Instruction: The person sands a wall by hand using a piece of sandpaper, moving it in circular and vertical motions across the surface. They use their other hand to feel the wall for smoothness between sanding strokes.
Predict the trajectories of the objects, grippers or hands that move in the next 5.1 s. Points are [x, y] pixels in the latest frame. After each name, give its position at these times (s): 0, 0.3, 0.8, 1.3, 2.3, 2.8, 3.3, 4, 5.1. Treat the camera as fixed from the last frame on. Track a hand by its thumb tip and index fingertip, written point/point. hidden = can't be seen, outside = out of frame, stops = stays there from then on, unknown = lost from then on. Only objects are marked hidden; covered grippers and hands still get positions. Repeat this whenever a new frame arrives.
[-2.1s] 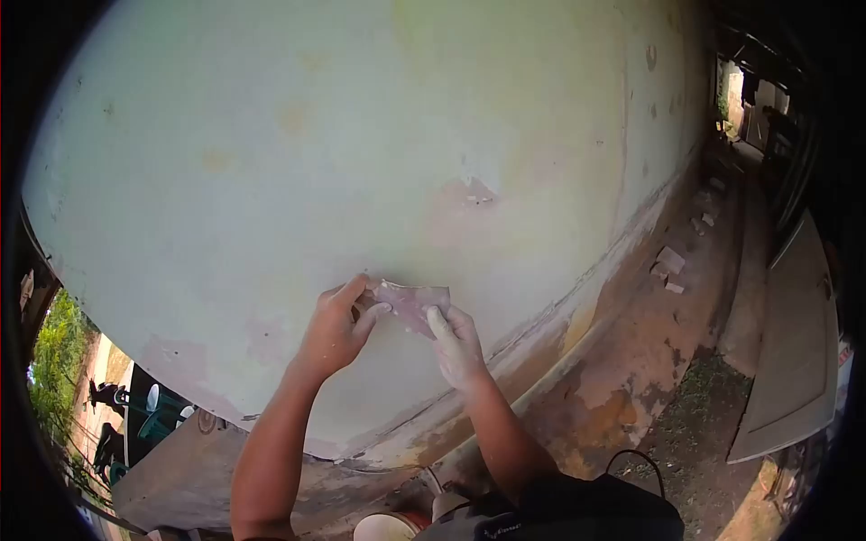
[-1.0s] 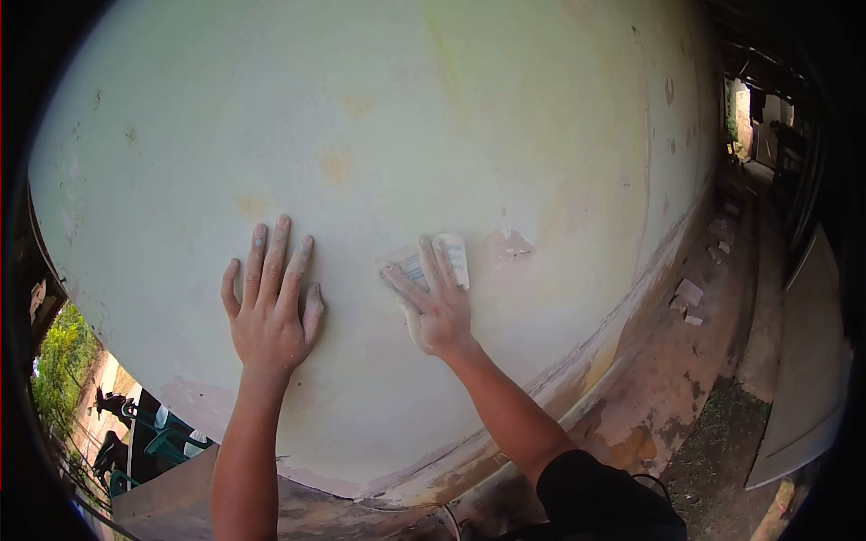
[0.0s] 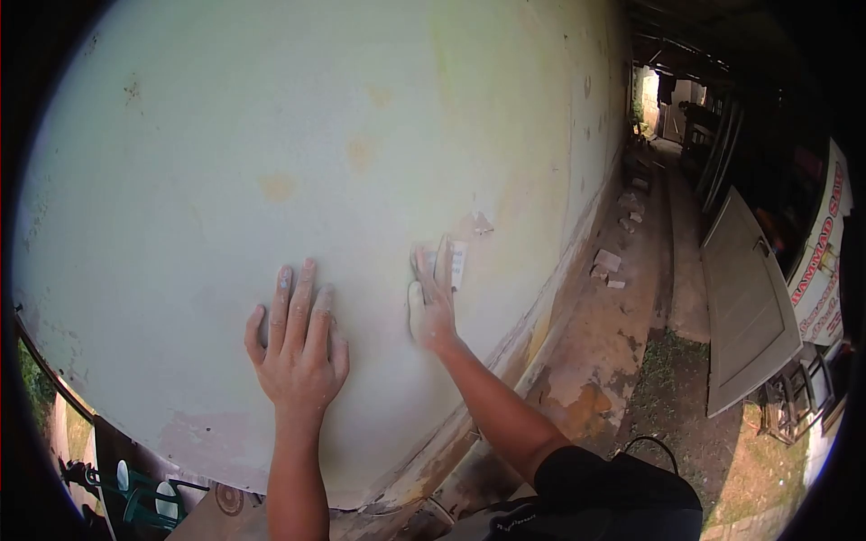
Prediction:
piece of sandpaper: [441, 266] [429, 250] [440, 185] [457, 146] [479, 161] [463, 201] [451, 238] [472, 194] [439, 228]
left hand: [317, 327]/[324, 290] [314, 322]/[319, 286] [312, 323]/[312, 285] [336, 334]/[314, 283] [368, 374]/[299, 329] [353, 397]/[308, 352] [354, 384]/[313, 343] [358, 381]/[325, 336] [286, 304]/[297, 231]
right hand: [407, 285]/[412, 248] [387, 272]/[396, 227] [401, 206]/[404, 162] [415, 155]/[423, 114] [442, 165]/[448, 129] [430, 203]/[436, 167] [410, 250]/[427, 209] [446, 191]/[465, 164] [405, 240]/[415, 200]

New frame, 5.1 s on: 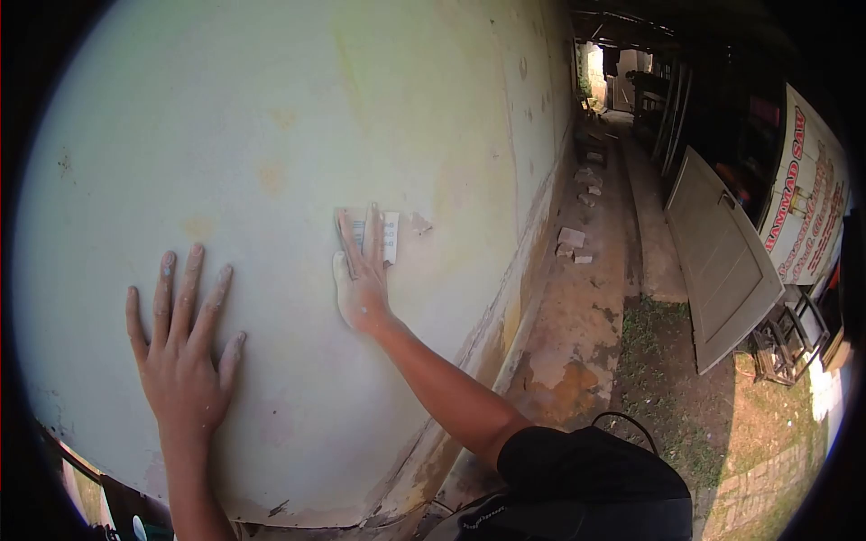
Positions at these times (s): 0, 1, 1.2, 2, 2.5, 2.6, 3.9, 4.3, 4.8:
piece of sandpaper: [368, 237] [356, 158] [317, 248] [368, 52] [319, 124] [330, 65] [315, 41] [273, 237] [238, 169]
left hand: [225, 337]/[220, 267] [229, 311]/[229, 246] [209, 293]/[205, 220] [190, 272]/[181, 196] [193, 269]/[170, 191] [194, 271]/[168, 191] [105, 263]/[77, 189] [105, 270]/[78, 195] [106, 270]/[80, 200]
right hand: [337, 254]/[340, 213] [318, 184]/[321, 134] [308, 290]/[272, 264] [331, 73]/[329, 38] [318, 169]/[286, 147] [315, 104]/[293, 73] [292, 64]/[275, 31] [282, 253]/[236, 242] [237, 235]/[193, 204]

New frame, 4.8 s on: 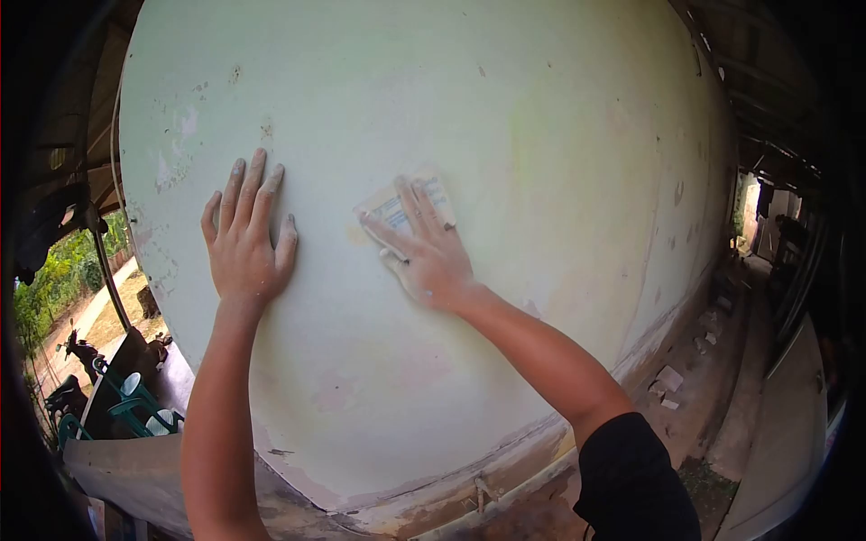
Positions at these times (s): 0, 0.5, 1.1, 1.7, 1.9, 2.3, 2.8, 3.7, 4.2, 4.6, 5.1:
piece of sandpaper: [406, 208] [520, 117] [500, 86] [488, 118] [502, 100] [441, 242] [502, 133] [471, 197] [520, 111] [454, 264] [520, 101]
left hand: [275, 223]/[275, 165] [275, 225]/[275, 171] [291, 199]/[300, 141] unknown
right hand: [386, 254]/[362, 216] [495, 113]/[497, 84] [473, 83]/[468, 56] [461, 125]/[461, 92] [469, 107]/[478, 76] [414, 266]/[412, 225] [470, 138]/[482, 103] [437, 219]/[445, 175] [493, 110]/[501, 82] [425, 289]/[427, 249] [499, 105]/[507, 76]

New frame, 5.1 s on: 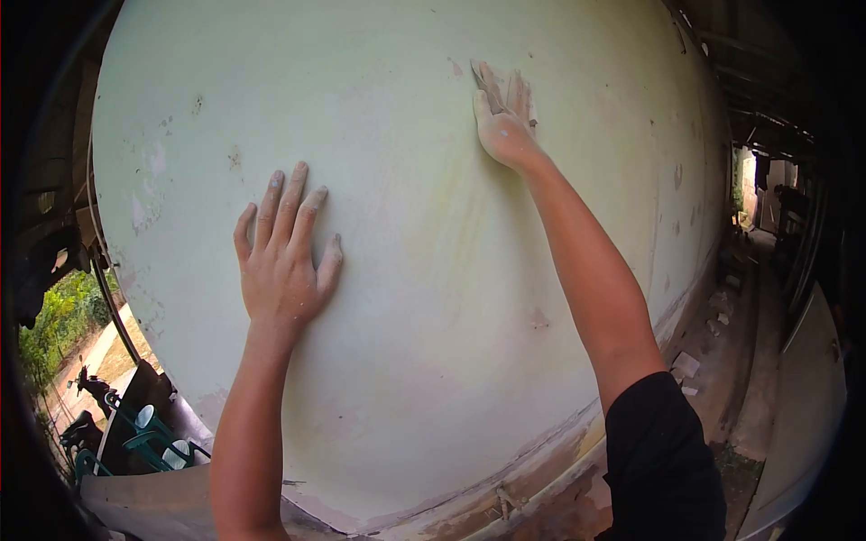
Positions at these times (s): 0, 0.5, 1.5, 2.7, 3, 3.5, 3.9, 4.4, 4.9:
piece of sandpaper: [503, 96] [449, 259] [512, 137] [424, 175] [484, 86] [454, 136] [384, 166] [444, 67] [407, 238]
left hand: [317, 243]/[316, 192] [319, 240]/[316, 194] [310, 277]/[315, 229] [264, 262]/[245, 221] [264, 266]/[246, 223] [262, 268]/[246, 226] [262, 269]/[245, 229] [265, 271]/[249, 231] [262, 307]/[255, 251]
right hand: [481, 103]/[486, 72] [419, 286]/[420, 238] [480, 133]/[495, 102] [410, 216]/[393, 171] [440, 90]/[461, 55] [404, 157]/[437, 106] [361, 211]/[336, 177] [415, 78]/[414, 46] [403, 279]/[369, 260]

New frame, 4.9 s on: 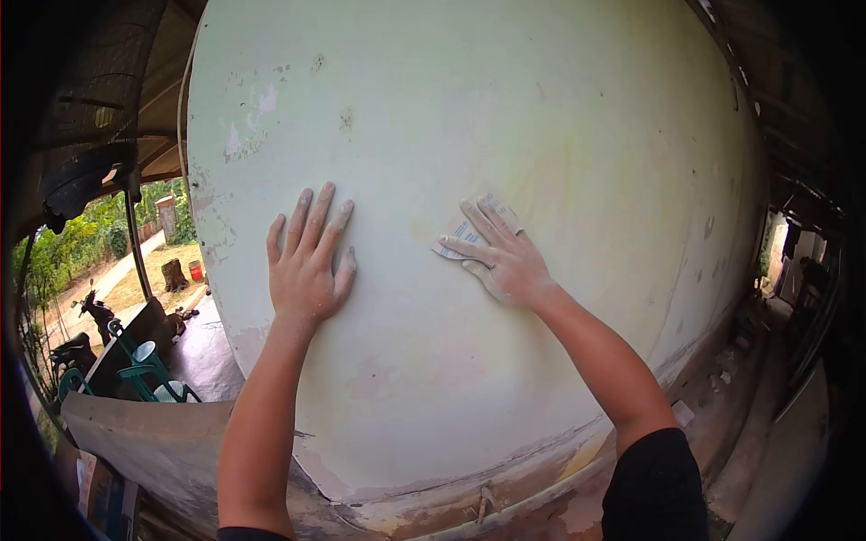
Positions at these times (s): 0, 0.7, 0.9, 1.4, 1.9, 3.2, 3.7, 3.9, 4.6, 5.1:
piece of sandpaper: [478, 226] [442, 263] [478, 126] [416, 282] [434, 104] [478, 191] [415, 368] [408, 231] [389, 333] [378, 350]
left hand: [339, 255]/[348, 204] [335, 278]/[336, 229] [335, 279]/[335, 236] [330, 285]/[330, 244] [307, 282]/[293, 239] [357, 355]/[329, 309] [357, 390]/[332, 346] [340, 373]/[306, 326] [363, 375]/[326, 323] [402, 372]/[392, 354]
right hand: [466, 260]/[441, 237] [440, 297]/[409, 277] [460, 151]/[445, 119] [399, 312]/[378, 280] [402, 123]/[405, 86] [484, 217]/[451, 209] [432, 365]/[402, 380] [422, 255]/[387, 257] [408, 351]/[385, 350] [402, 345]/[394, 336]

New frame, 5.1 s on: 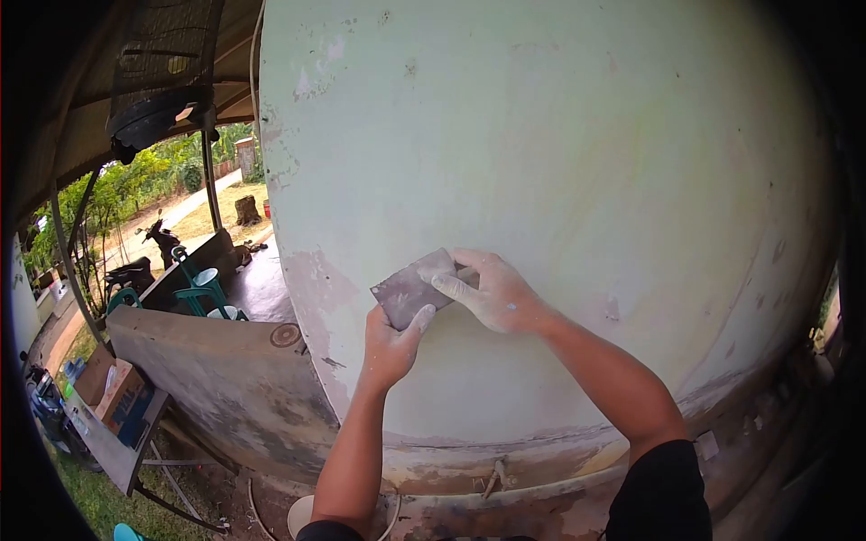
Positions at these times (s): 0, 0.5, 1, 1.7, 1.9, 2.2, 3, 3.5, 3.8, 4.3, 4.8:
piece of sandpaper: [414, 287] [361, 259] [489, 230] [375, 201] [379, 205] [342, 205] [418, 230] [402, 219] [349, 159] [349, 152] [388, 192]
left hand: [434, 313]/[429, 295] [370, 282]/[350, 238] [502, 250]/[516, 207] [393, 202]/[368, 170] [403, 208]/[380, 174] [360, 212]/[350, 173] [436, 253]/[436, 207] [420, 241]/[417, 193] [363, 168]/[357, 127] [364, 162]/[357, 121] [402, 212]/[412, 169]
right hand: [435, 283]/[432, 276] [542, 173]/[537, 134] [547, 167]/[547, 124] [550, 178]/[546, 137] stops

